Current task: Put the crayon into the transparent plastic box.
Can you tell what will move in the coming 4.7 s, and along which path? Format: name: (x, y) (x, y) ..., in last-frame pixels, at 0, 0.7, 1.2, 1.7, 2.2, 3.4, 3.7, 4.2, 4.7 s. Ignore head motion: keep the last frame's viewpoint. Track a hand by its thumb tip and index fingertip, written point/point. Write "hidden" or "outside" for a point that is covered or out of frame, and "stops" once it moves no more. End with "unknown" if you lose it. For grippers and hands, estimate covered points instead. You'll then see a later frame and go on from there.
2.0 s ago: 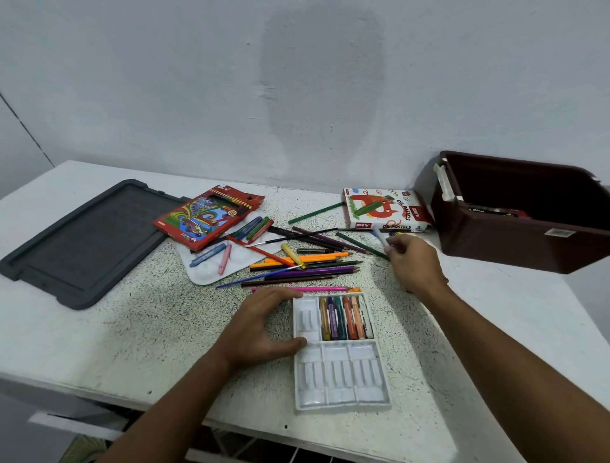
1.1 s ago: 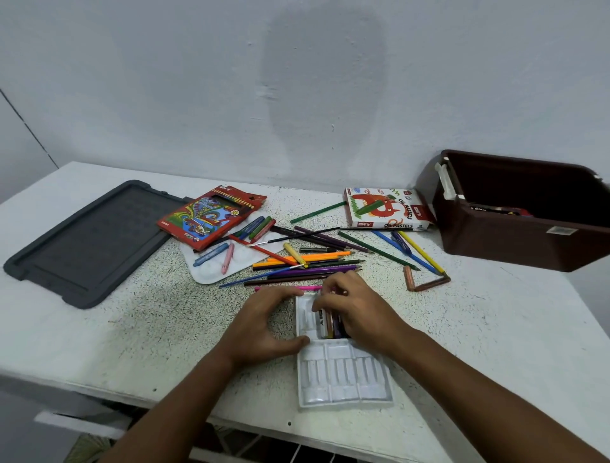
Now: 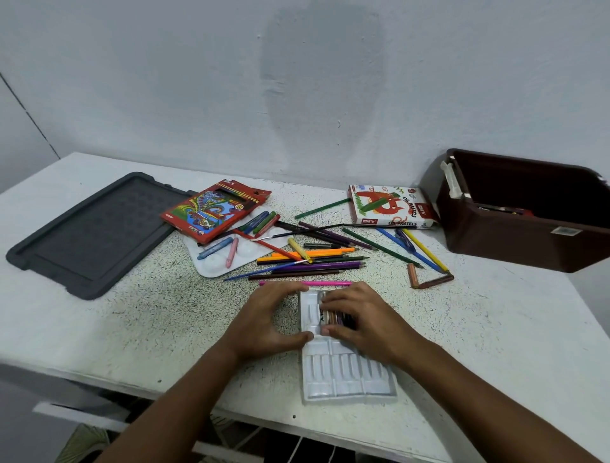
dark blue crayon: (405, 241) (405, 241) (402, 235) (387, 243) (338, 298) (324, 313) stops
orange-brown crayon: (413, 276) (413, 276) (413, 276) (413, 276) (413, 276) (413, 276) (413, 276) (415, 272) (375, 272)
thin black paintbrush: (376, 226) (376, 226) (376, 226) (381, 228) (405, 257) stops
right hand: (319, 328)/(316, 299) (400, 249)/(401, 236) (411, 243)/(413, 239) (396, 245)/(386, 240) (348, 291)/(331, 290) (342, 317)/(322, 310) (357, 289)/(343, 279) (409, 273)/(415, 267) (372, 273)/(366, 259)

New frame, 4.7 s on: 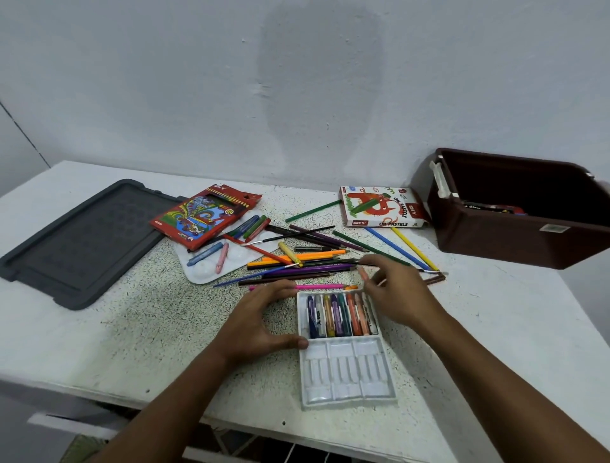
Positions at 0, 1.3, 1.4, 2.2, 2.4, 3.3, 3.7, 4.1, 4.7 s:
orange-brown crayon: (363, 274) (305, 324) (305, 324) (316, 317) stops
short orange crayon piece: (351, 286) hidden hidden (349, 287) (349, 290) (307, 296) (304, 305) (319, 292) (319, 292)
left hand: (309, 345)/(299, 286) (289, 317)/(292, 285) (288, 317)/(293, 284) (292, 318)/(292, 284) (292, 318)/(291, 284) (300, 325)/(293, 285) (301, 325)/(292, 284) (300, 328)/(295, 304) (311, 325)/(313, 297)
right hand: (361, 275)/(356, 261) (304, 316)/(301, 306) (305, 318)/(302, 306) (361, 284)/(348, 286) (358, 287)/(349, 288) (303, 289)/(303, 291) (306, 292)/(307, 290) (339, 283)/(341, 279) (423, 283)/(405, 264)

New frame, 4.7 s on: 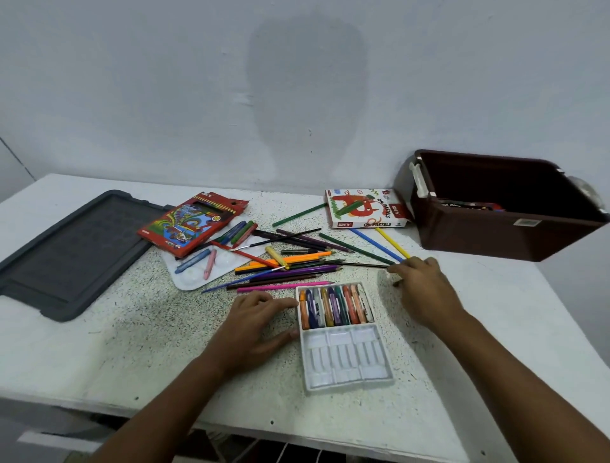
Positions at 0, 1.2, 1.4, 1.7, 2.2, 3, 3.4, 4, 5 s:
white plastic crayon tray: (342, 336) (342, 336) (342, 336) (342, 336) (351, 330) stops
yellow crayon: (276, 257) (276, 257) (276, 257) (276, 257) (276, 257) (280, 261) (282, 262) (316, 239) (379, 340)
left hand: (297, 326)/(299, 299) (297, 336)/(296, 301) (296, 337)/(296, 301) (296, 339)/(293, 316) (299, 325)/(304, 301) (277, 255)/(288, 248) (282, 257)/(290, 251) (315, 242)/(316, 232) (392, 335)/(380, 308)
right hand: (406, 280)/(388, 262) (378, 335)/(370, 322) (380, 346)/(371, 322) (380, 347)/(370, 318) (373, 295)/(368, 283) (375, 288)/(365, 278) (376, 288)/(367, 279) (391, 289)/(381, 279) (401, 290)/(390, 281)

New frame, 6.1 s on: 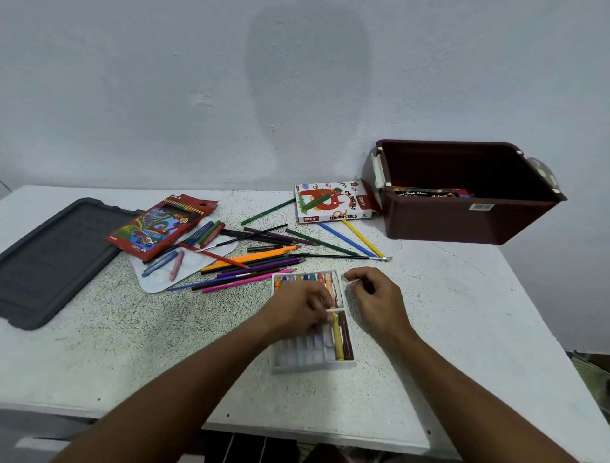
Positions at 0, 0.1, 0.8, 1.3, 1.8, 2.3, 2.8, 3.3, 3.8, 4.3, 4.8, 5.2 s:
black crayon: (262, 248) (262, 248) (269, 249) (265, 243) (316, 274) (329, 333) (328, 335) (330, 341) (332, 337) stops
blue crayon: (198, 234) (198, 234) (198, 234) (198, 234) (198, 234) (198, 234) (198, 234) (198, 234) (198, 234) (226, 243) (257, 253) (285, 261)
left hand: (329, 317)/(329, 309) (310, 284)/(311, 282) (255, 246)/(262, 241) (250, 246)/(258, 238) (318, 284)/(321, 253) (333, 322)/(335, 303) (335, 339)/(335, 309) (336, 337)/(334, 318) (211, 249)/(216, 245) (205, 234)/(205, 236) (197, 238)/(200, 234) (279, 250)/(282, 248)
right hand: (356, 283)/(345, 276) (354, 284)/(344, 276) (348, 282)/(340, 278) (348, 282)/(339, 278) (356, 281)/(348, 275) (355, 284)/(345, 277) (353, 284)/(344, 277) (351, 287)/(343, 279) (334, 279)/(332, 270) (336, 277)/(333, 267) (335, 276)/(332, 267) (365, 269)/(354, 261)

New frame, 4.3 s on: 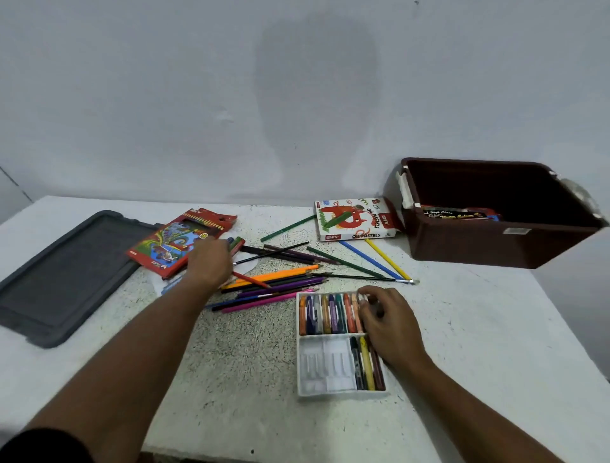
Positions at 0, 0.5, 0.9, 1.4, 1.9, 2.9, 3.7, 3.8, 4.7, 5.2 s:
blue crayon: (249, 261) (282, 273) (310, 283) (348, 357) (350, 371) (349, 364) stops
dark green crayon: (224, 250) (224, 250) (224, 250) (224, 250) (224, 250) (228, 244) (320, 300) (336, 331) (341, 372) (341, 365)
left hand: (226, 251)/(225, 252) (217, 254)/(219, 250) (305, 271)/(306, 269) (332, 348)/(361, 352) (347, 359)/(355, 354) (222, 248)/(220, 248) (318, 298)/(320, 297) (327, 327)/(342, 323) (342, 357)/(344, 345) (310, 292)/(306, 282)
right hand: (362, 300)/(359, 289) (361, 300)/(358, 290) (393, 293)/(382, 284) (391, 295)/(385, 288) (387, 296)/(381, 289) (361, 295)/(362, 288) (382, 291)/(373, 288) (383, 293)/(374, 289) (378, 296)/(373, 293) (376, 293)/(371, 289)

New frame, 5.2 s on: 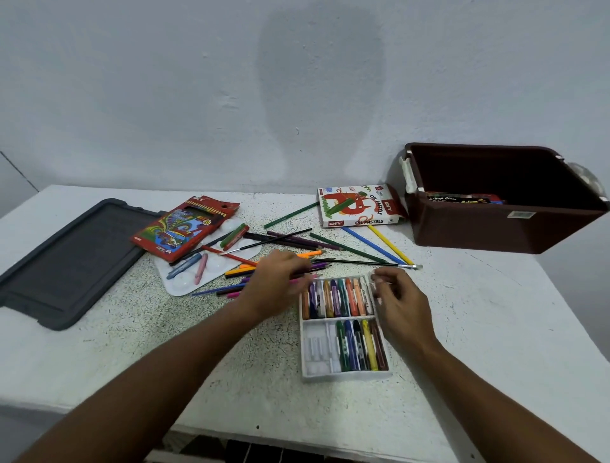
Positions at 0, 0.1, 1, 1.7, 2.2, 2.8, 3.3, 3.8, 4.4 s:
light green crayon: (233, 235) (233, 235) (275, 237) (336, 353) (336, 352) stops
red crayon: (237, 238) (237, 238) (237, 238) (237, 238) (237, 238) (237, 238) (243, 236) (261, 229) (325, 344)
left hand: (313, 276)/(309, 267) (275, 249)/(272, 240) (264, 233)/(272, 230) (328, 336)/(346, 334) (338, 332)/(343, 324) (289, 257)/(290, 254) (232, 239)/(232, 240) (242, 224)/(250, 222) (314, 323)/(330, 322)
right hand: (379, 277)/(374, 273) (384, 274)/(375, 272) (398, 269)/(381, 272) (395, 272)/(379, 276) (392, 272)/(377, 278) (391, 272)/(376, 278) (385, 268)/(373, 274) (385, 268)/(373, 274) (387, 272)/(374, 278)

